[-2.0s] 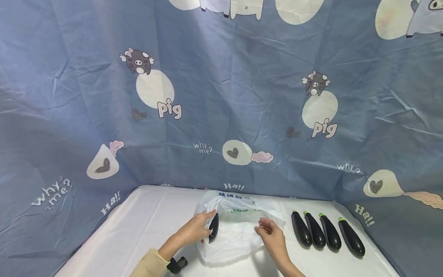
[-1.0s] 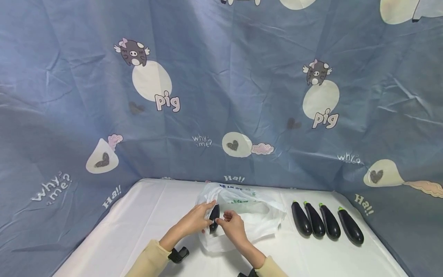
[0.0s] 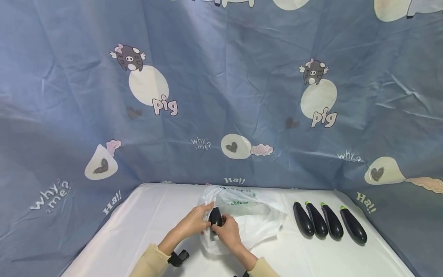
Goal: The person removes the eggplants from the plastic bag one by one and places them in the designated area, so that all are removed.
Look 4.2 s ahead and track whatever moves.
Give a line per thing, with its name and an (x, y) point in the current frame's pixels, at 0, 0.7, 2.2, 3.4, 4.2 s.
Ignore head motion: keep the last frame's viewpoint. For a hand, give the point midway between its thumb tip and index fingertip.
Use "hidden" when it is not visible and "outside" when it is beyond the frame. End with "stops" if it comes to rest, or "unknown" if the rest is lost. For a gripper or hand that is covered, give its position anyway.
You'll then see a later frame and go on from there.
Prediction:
dark purple eggplant: (216, 219) (218, 216) (232, 224) (274, 235) (310, 245)
right hand: (213, 221) (214, 220) (230, 230) (274, 245) (308, 256)

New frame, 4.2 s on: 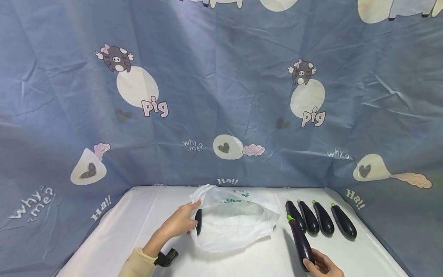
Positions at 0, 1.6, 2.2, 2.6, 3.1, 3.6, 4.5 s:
dark purple eggplant: (301, 243) (300, 254) (299, 253) (297, 256) stops
right hand: (301, 254) (303, 268) (304, 259) (302, 240) (264, 223) (222, 220) (204, 220)

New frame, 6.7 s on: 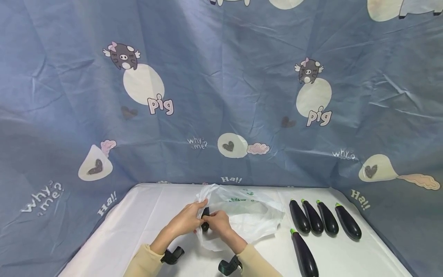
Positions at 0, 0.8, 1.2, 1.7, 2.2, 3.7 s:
dark purple eggplant: (206, 219) (207, 220) (210, 220) (210, 222) (219, 224) hidden
right hand: (200, 221) (203, 223) (207, 224) (207, 226) (216, 228) unknown

